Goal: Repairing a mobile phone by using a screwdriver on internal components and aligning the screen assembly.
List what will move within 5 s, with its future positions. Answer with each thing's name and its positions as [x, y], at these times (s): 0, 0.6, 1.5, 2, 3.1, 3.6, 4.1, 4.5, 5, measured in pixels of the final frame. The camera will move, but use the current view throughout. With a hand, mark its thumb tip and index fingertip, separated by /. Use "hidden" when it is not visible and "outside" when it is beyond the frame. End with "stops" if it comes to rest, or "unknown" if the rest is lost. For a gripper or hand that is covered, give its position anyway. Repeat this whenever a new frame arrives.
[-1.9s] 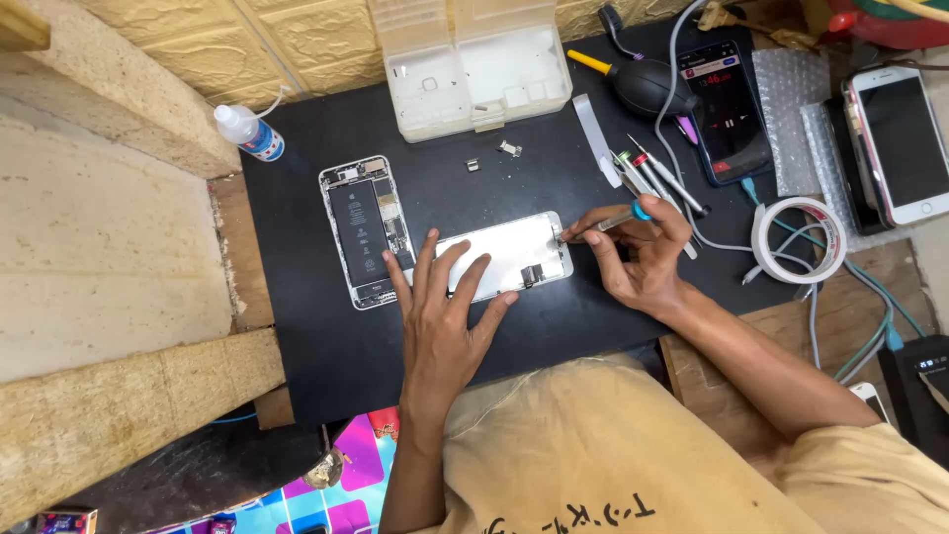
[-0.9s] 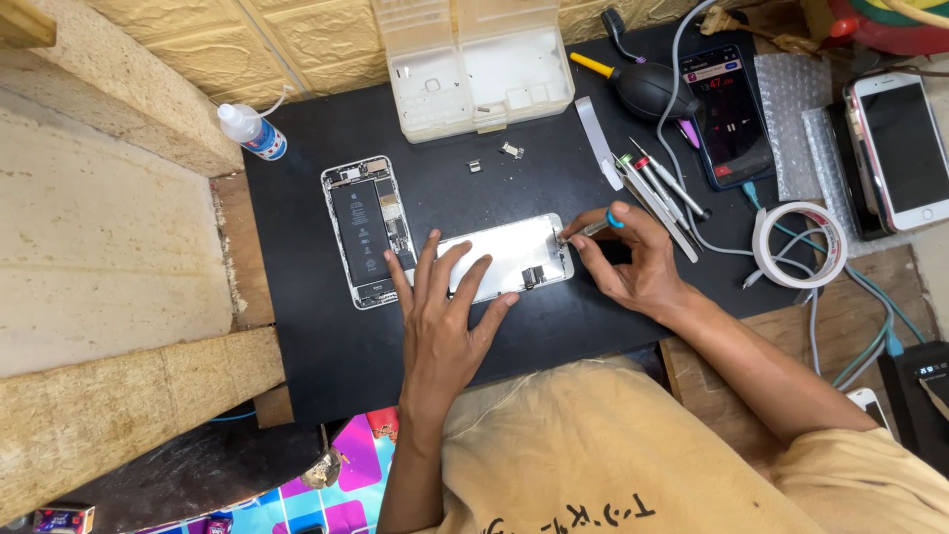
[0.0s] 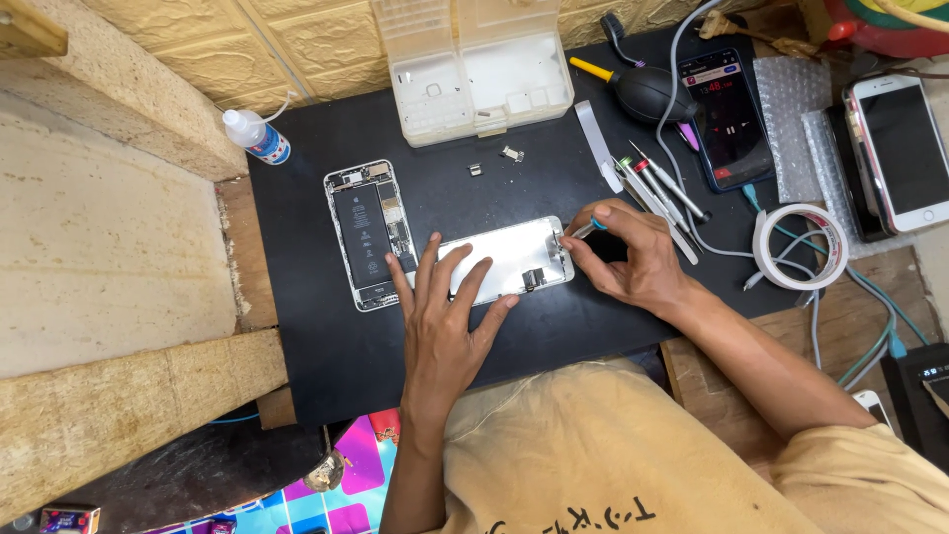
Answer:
precision screwdriver with blue cap: [584, 231] [643, 140] [630, 145] [629, 145] [623, 211] [615, 221] [611, 224] [609, 227] [595, 239]
right hand: [566, 239]/[593, 205] [627, 153]/[694, 100] [617, 157]/[678, 103] [612, 159]/[675, 104] [605, 228]/[666, 169] [597, 238]/[648, 185] [591, 239]/[639, 189] [587, 241]/[634, 194] [578, 252]/[614, 208]

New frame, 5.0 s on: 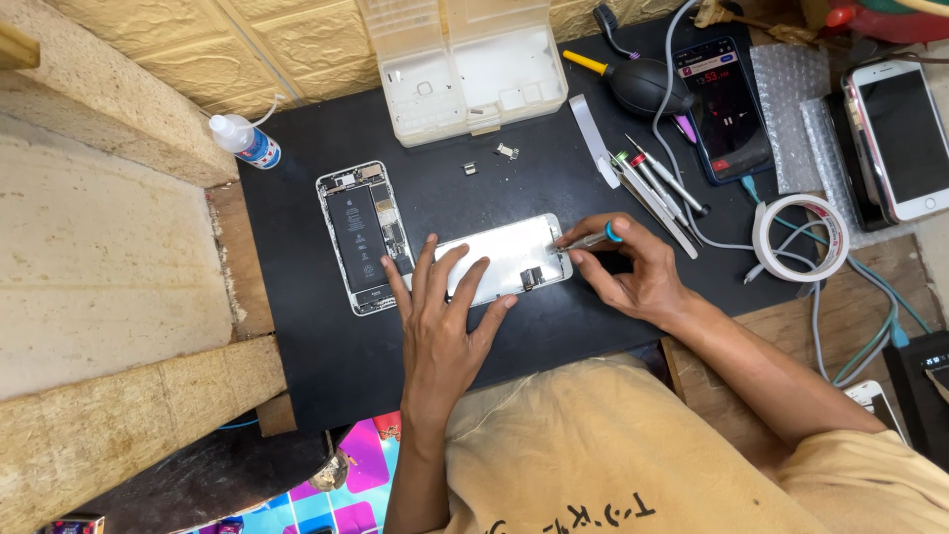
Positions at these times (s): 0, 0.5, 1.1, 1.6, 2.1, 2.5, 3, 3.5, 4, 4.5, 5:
precision screwdriver with blue cap: [590, 239] [582, 243] [584, 243] [581, 243] [672, 165] [692, 179] stops
white phone screen assembly with silver back: [497, 260] [497, 260] [497, 260] [497, 260] [497, 260] [497, 260] [497, 260] [496, 264] [531, 247] [521, 270] [521, 273]
left hand: [518, 298]/[489, 266] [517, 298]/[488, 266] [518, 298]/[489, 266] [519, 299]/[490, 267] [520, 300]/[490, 268] [520, 303]/[493, 270] [447, 304]/[450, 271] [426, 311]/[421, 265] [501, 298]/[489, 274] [513, 300]/[495, 273] [506, 295]/[490, 270]
right hand: [574, 251]/[609, 206] [569, 251]/[594, 219] [567, 251]/[595, 218] [565, 246]/[588, 216] [652, 187]/[727, 108] [685, 190]/[684, 167] [639, 220]/[652, 181] [537, 294]/[521, 226] [552, 304]/[576, 224] [529, 337]/[548, 258] [548, 271]/[542, 235]

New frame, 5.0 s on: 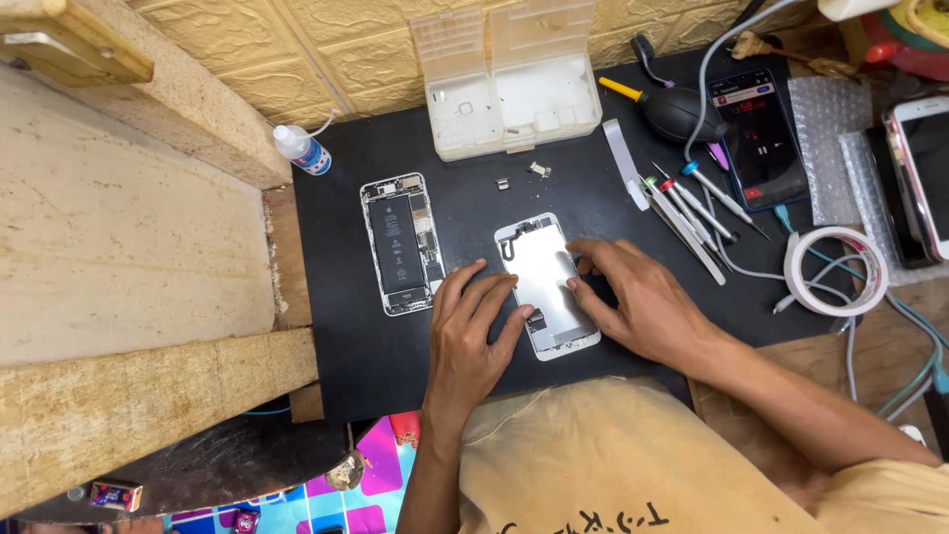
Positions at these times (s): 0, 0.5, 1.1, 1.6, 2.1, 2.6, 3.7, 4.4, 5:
small black and silver earpiece speaker: [503, 184] [503, 184] [503, 184] [503, 184] [503, 184] [503, 184] [543, 192] [570, 209] [564, 217]
left hand: [531, 305]/[517, 280] [533, 303]/[514, 275] [542, 303]/[515, 266] [542, 280]/[515, 243] [536, 276]/[514, 242] [544, 262]/[530, 225] [541, 272]/[522, 225] [532, 266]/[522, 225] [530, 265]/[523, 223]
right hand: [573, 285]/[569, 251] [561, 260]/[549, 234] [559, 259]/[553, 240] [554, 254]/[541, 233] [550, 253]/[536, 232] [552, 253]/[536, 235] [543, 203]/[545, 190] [574, 221]/[571, 205] [569, 226]/[573, 212]

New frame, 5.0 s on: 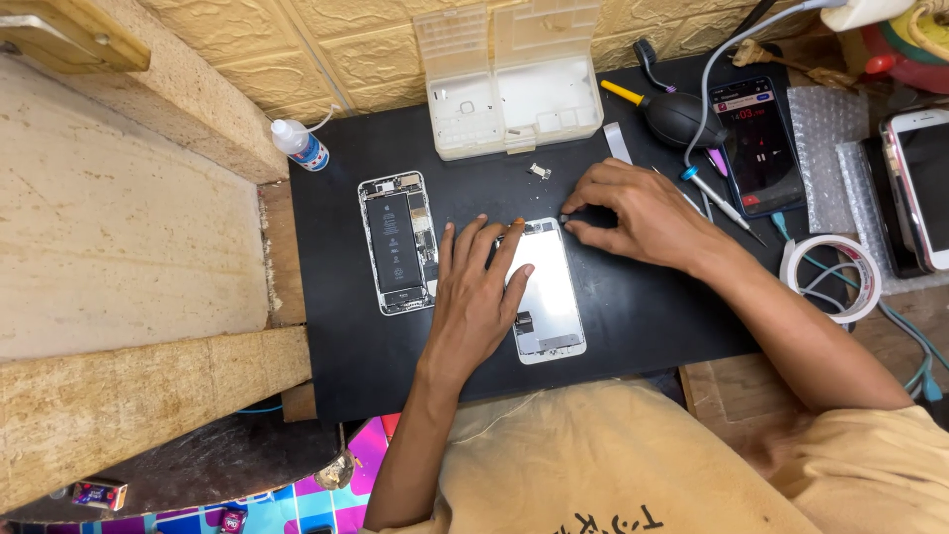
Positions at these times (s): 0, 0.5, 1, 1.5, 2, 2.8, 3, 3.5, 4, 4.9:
small black and silver earpiece speaker: [564, 218] [530, 227] [529, 227] hidden hidden [529, 228] [527, 227] [527, 228] [532, 225] [534, 220]
right hand: [568, 227]/[572, 214] [538, 235]/[538, 225] [537, 234]/[537, 223] [541, 237]/[543, 236] [545, 242]/[542, 237] [539, 234]/[533, 221] [537, 232]/[532, 220] [536, 233]/[530, 221] [546, 237]/[536, 218] [545, 223]/[536, 217]

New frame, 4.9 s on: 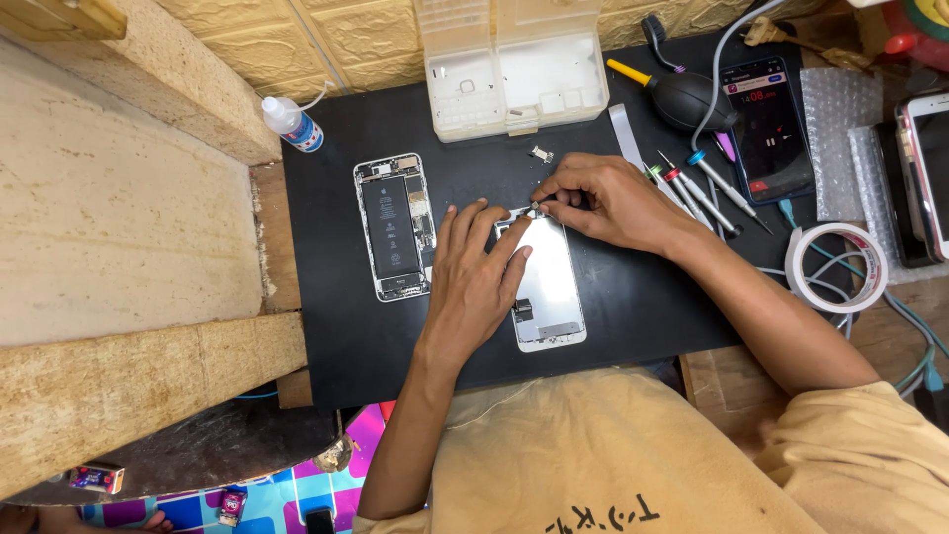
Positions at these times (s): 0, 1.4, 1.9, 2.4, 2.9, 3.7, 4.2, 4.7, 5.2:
small black and silver earpiece speaker: [535, 206] [592, 198] [605, 204] hidden hidden hidden [606, 203] [557, 211] [534, 212]
left hand: [527, 248]/[527, 221] [539, 244]/[544, 209] [532, 243]/[528, 199] [536, 252]/[537, 231] [539, 254]/[534, 225] [543, 257]/[529, 223] [542, 257]/[531, 217] [511, 253]/[530, 216] [500, 257]/[527, 217]
right hand: [547, 209]/[538, 203] [595, 212]/[595, 193] [587, 221]/[587, 201] [562, 219]/[555, 221] [579, 203]/[571, 197] [567, 215]/[565, 223] [616, 208]/[608, 204] [558, 221]/[563, 209] [534, 218]/[541, 213]

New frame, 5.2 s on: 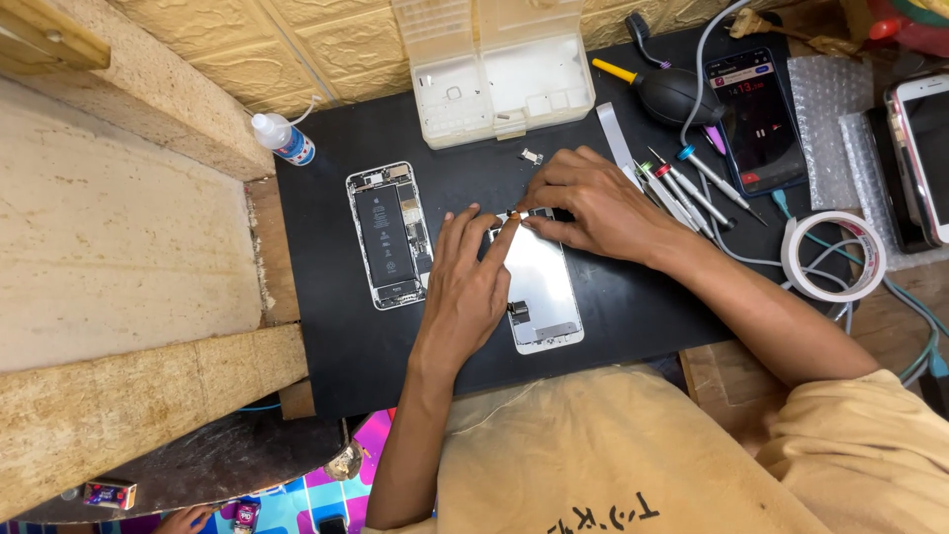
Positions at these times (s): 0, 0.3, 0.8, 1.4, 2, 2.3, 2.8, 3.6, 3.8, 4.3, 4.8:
left hand: [492, 261]/[517, 220] [494, 261]/[517, 220] [495, 260]/[518, 220] [503, 259]/[520, 223] [522, 255]/[518, 224] [527, 258]/[517, 226] [542, 267]/[517, 227] [548, 270]/[518, 227] [546, 269]/[518, 228] [539, 256]/[515, 219] [552, 268]/[514, 223]
right hand: [523, 221]/[530, 216] [523, 222]/[526, 214] [527, 224]/[529, 214] [534, 224]/[533, 209] [549, 217]/[552, 221] [544, 227]/[544, 229] [531, 213]/[529, 211] [528, 218]/[530, 220] [530, 218]/[532, 220] [531, 218]/[530, 220] [550, 208]/[546, 209]

